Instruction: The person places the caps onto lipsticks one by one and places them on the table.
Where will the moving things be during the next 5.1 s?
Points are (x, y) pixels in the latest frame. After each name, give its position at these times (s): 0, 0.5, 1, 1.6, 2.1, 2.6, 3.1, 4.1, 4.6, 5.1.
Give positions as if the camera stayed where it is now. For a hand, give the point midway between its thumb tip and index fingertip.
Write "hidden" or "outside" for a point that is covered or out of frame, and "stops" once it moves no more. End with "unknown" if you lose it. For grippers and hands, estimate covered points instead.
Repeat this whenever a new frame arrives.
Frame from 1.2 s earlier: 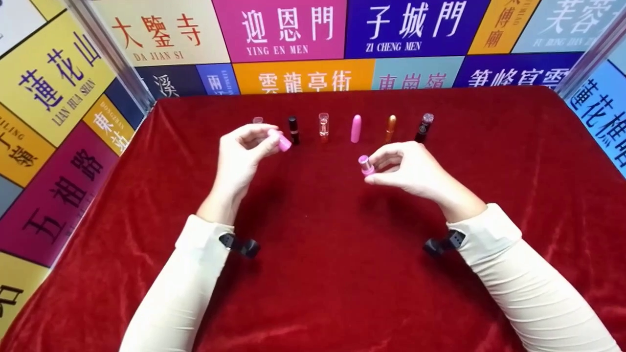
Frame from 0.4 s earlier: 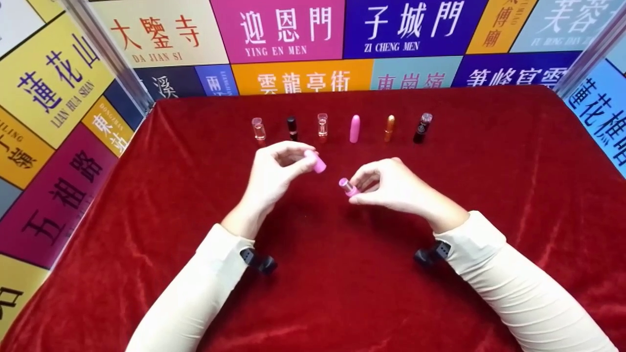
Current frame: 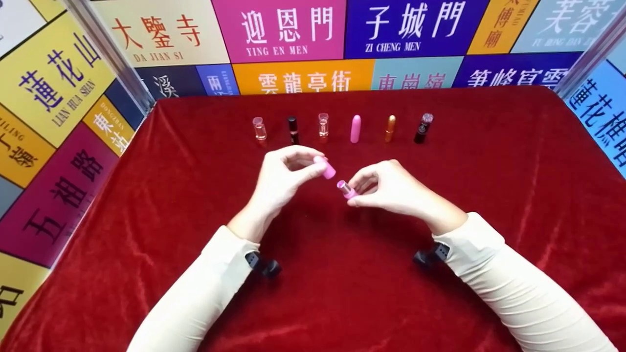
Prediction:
pink lipstick cap: (325, 167) (334, 177) (337, 181) (338, 182) (338, 182) (338, 182) (339, 183) (365, 149) (422, 114) (458, 110)
pink lipstick base: (347, 191) (348, 192) (347, 193) (347, 193) (347, 193) (347, 193) (348, 193) (372, 165) (418, 133) (451, 127)
left hand: (332, 158) (342, 167) (344, 172) (347, 175) (347, 175) (347, 175) (348, 176) (312, 149) (285, 142) (285, 143)
right hand: (355, 193) (353, 192) (351, 191) (350, 188) (350, 189) (349, 189) (350, 189) (373, 156) (422, 121) (458, 114)

